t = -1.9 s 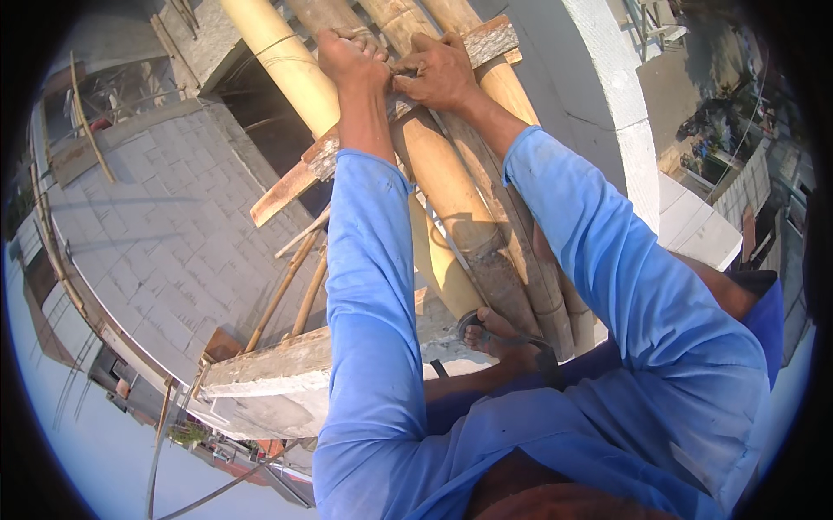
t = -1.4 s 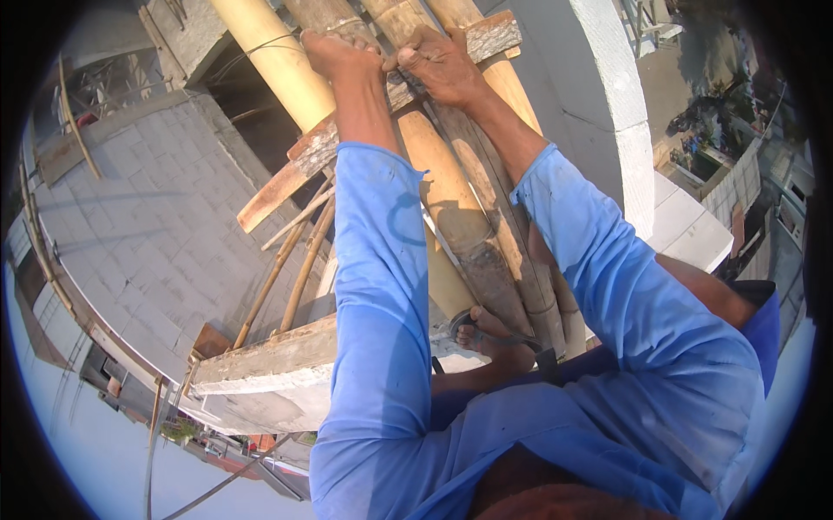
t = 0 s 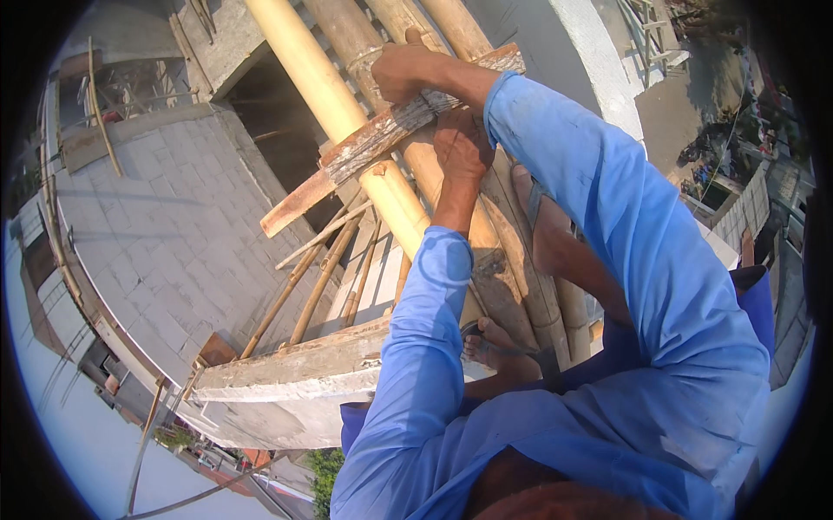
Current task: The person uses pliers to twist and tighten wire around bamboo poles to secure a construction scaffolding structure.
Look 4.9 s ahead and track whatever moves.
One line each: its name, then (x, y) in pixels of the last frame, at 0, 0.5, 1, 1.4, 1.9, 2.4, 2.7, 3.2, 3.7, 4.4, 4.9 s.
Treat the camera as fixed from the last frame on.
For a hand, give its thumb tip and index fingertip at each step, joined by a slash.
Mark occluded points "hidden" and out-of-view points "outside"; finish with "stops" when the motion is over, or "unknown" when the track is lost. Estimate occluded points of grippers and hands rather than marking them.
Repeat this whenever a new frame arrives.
length of thin tie wire strands: (427, 101) (400, 82) (386, 91) (395, 94) (421, 92) (400, 87) (409, 92) (335, 120) (347, 114) stops
left hand: (495, 111)/(478, 120) (345, 68)/(362, 63) (339, 101)/(355, 106) (381, 96)/(375, 100) (432, 119)/(417, 126) (375, 82)/(369, 80) (392, 106)/(385, 104) (317, 193)/(308, 195) (316, 154)/(333, 150) (303, 282)/(300, 275) (481, 396)/(479, 395)
right hand: (396, 92)/(398, 88) (408, 26)/(401, 13) (405, 97)/(404, 94) (404, 92)/(402, 89) (415, 98)/(414, 92) (415, 96)/(414, 87) (415, 93)/(412, 85) (467, 51)/(465, 25) (501, 43)/(482, 47) (460, 27)/outside (401, 40)/(396, 28)

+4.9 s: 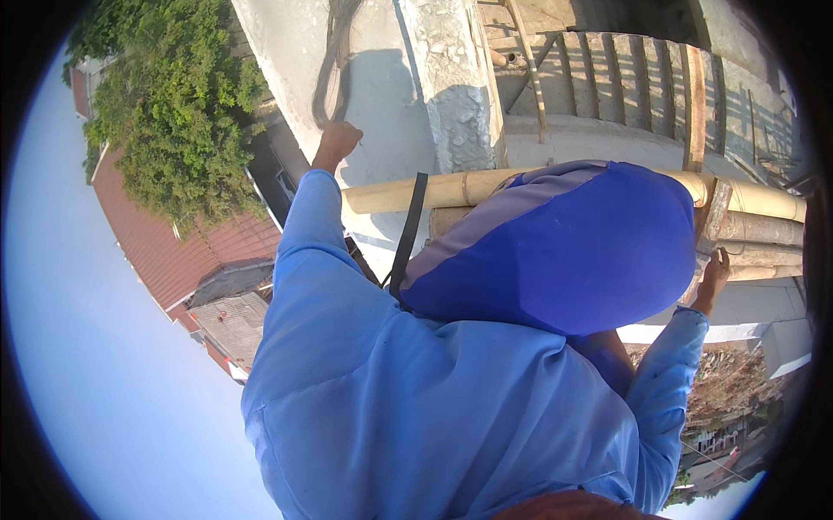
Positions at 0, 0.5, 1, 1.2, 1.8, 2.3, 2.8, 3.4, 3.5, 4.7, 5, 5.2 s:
long dark metal pliers: hidden hidden (344, 22) (344, 22) (331, 35) (292, 12) outside (740, 316) (730, 318) (711, 298) stops
length of thin tie wire strands: (733, 243) (733, 243) (733, 243) (733, 243) (733, 243) (733, 243) (733, 243) (733, 243) (733, 243) (708, 268) stops
left hand: (358, 138)/(353, 131) (354, 88)/(349, 86) (408, 92)/(400, 83) (383, 60)/(385, 67) (350, 61)/(348, 67) (303, 18)/(308, 26) outside (768, 304)/(776, 295) (765, 300)/(773, 289) (734, 304)/(736, 293) (731, 311)/(733, 297) (729, 314)/(731, 299)
right hand: (717, 249)/(719, 245) (754, 285)/(760, 277) (754, 317)/(761, 306) (750, 322)/(757, 311) (744, 337)/(752, 323) (739, 377)/(745, 366) (789, 265)/(809, 255) (745, 322)/(742, 309) (735, 316)/(731, 304) (712, 287)/(701, 282) stops

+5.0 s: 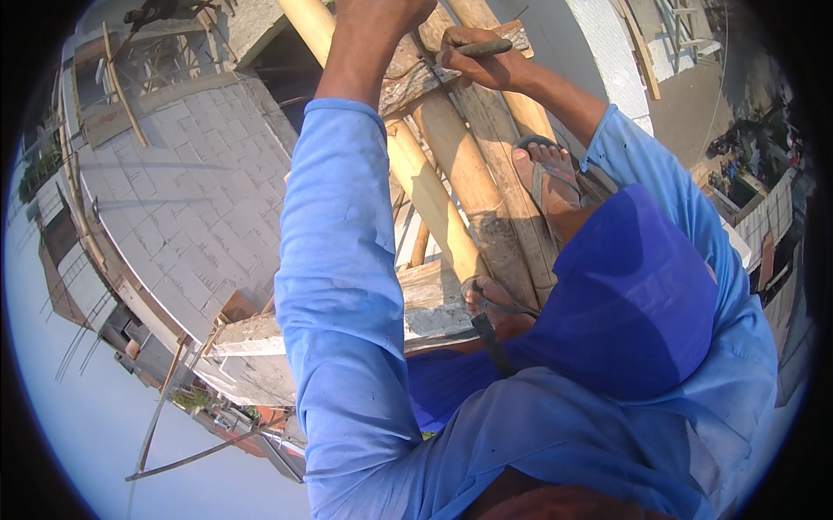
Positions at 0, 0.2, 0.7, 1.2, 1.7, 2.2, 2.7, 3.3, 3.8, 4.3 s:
long dark metal pliers: (445, 51) (442, 51) (427, 40) (398, 33) (362, 68) (336, 96) (368, 49) (335, 101) (349, 86) (370, 66)
length of thin tie wire strands: (432, 62) (429, 63) (420, 61) (388, 76) (323, 106) (284, 129) (282, 127) (280, 125) (281, 105) (284, 74)
left hand: outside outside/(417, 0) outside/(395, 19) (388, 57)/(315, 19) (420, 1)/outside (307, 91)/(307, 96) (353, 19)/(304, 20) (329, 100)/(314, 103) (339, 14)/(304, 20) (342, 27)/(336, 32)
right hand: (441, 56)/(455, 60) (440, 61)/(448, 63) (416, 61)/(406, 36) (399, 64)/(378, 37) (393, 56)/(369, 27) (352, 113)/(325, 79) (372, 65)/(360, 38) (348, 110)/(344, 96) (342, 54)/(335, 16) (362, 85)/(350, 46)

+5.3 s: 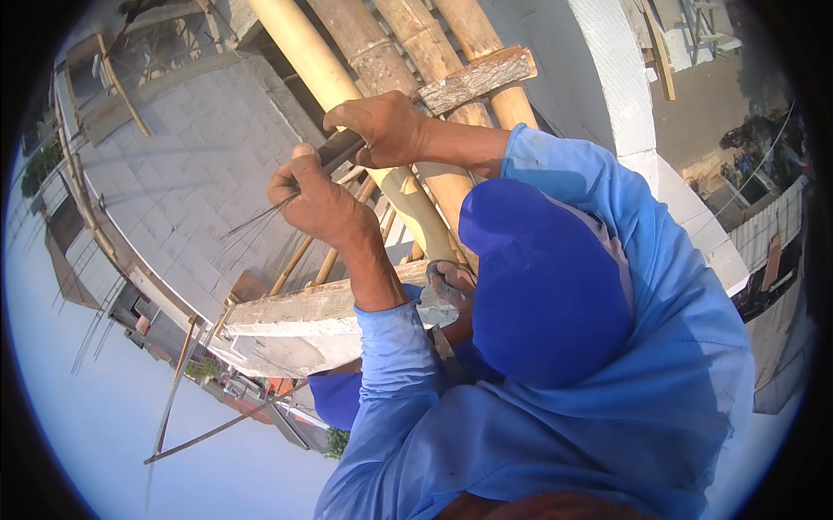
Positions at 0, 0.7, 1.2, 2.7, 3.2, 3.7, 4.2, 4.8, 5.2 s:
long dark metal pliers: (346, 143) (341, 176) (334, 97) (324, 132) (320, 143) (335, 146) (368, 109) (352, 155) (350, 153)
length of thin tie wire strands: (276, 208) (400, 101) (384, 115) (259, 158) (254, 176) (411, 101) (313, 83) (402, 93) (398, 93)
left hand: (301, 151)/(296, 154) (298, 185)/(307, 179) (278, 91)/(290, 81) (284, 124)/(291, 124) (277, 146)/(278, 144) (285, 156)/(287, 156) (368, 80)/(371, 66) (305, 173)/(308, 173) (301, 173)/(308, 170)
right hand: (357, 152)/(335, 127) (361, 175)/(348, 165) (344, 95)/(333, 92) (335, 136)/(329, 134) (335, 153)/(332, 138) (341, 158)/(342, 152) (371, 118)/(329, 100) (365, 163)/(354, 156) (363, 160)/(363, 157)

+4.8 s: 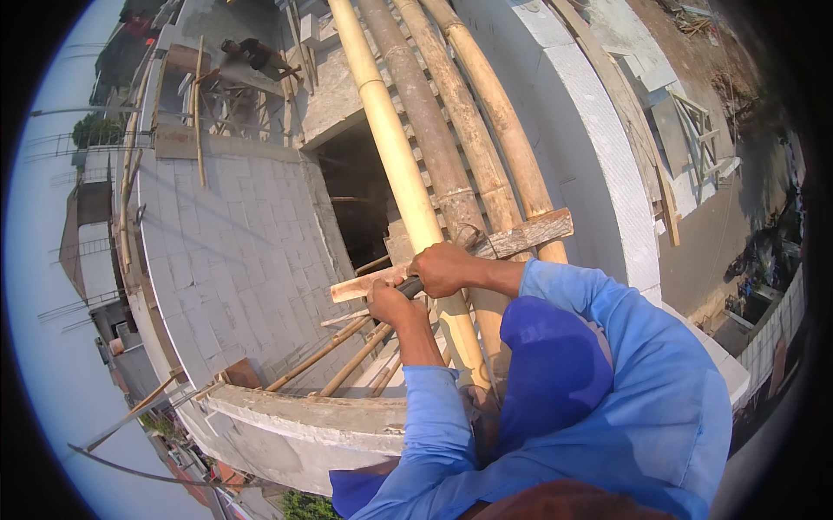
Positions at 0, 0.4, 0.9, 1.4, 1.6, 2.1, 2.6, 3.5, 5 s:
long dark metal pliers: (424, 276) (422, 274) (480, 207) (443, 204) (445, 200) (466, 208) (462, 208) (439, 230) hidden
length of thin tie wire strands: (476, 234) (473, 233) (489, 242) (488, 240) (484, 237) (487, 239) (487, 239) (381, 193) (389, 177)
left hand: (381, 278)/(384, 279) (377, 277)/(382, 277) (509, 159)/(511, 169) (425, 143)/(423, 145) (411, 151)/(408, 150) (410, 155)/(409, 161) (423, 132)/(414, 132) (432, 196)/(428, 189) (422, 185)/(413, 191)
right hand: (435, 284)/(425, 277) (433, 282)/(431, 280) (485, 211)/(463, 205) (431, 226)/(423, 177) (438, 208)/(435, 154) (466, 208)/(485, 141) (452, 211)/(470, 131) (438, 234)/(435, 193) (424, 222)/(421, 208)

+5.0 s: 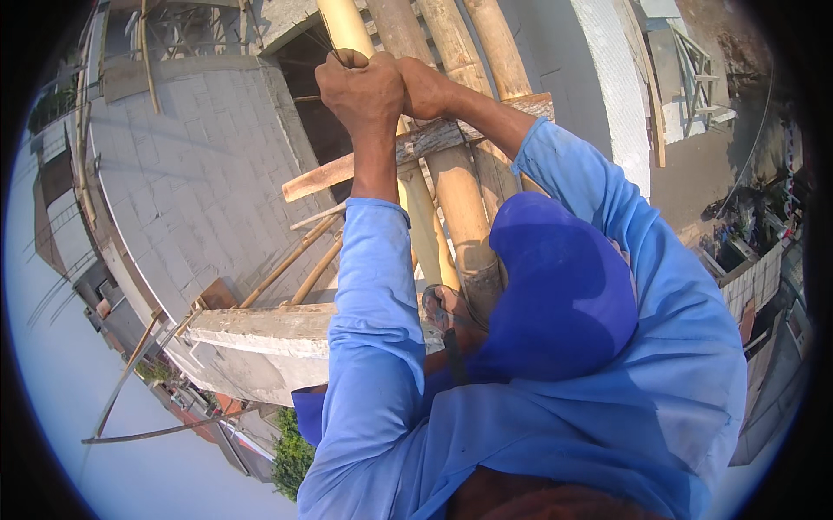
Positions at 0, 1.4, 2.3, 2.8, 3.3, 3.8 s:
long dark metal pliers: hidden hidden (443, 87) (444, 73) (458, 141) (460, 191)
length of thin tie wire strands: (332, 52) (455, 120) (405, 20) (455, 132) stops
left hand: (372, 57)/(361, 64) (428, 1)/(412, 5) (455, 33)/(450, 36) (430, 8)/outside (471, 192)/(464, 160) (460, 214)/(478, 217)
right hand: (377, 100)/(373, 85) (393, 79)/(394, 53) (439, 95)/(406, 77) (437, 52)/(410, 23) (462, 83)/(429, 92) (457, 101)/(449, 115)

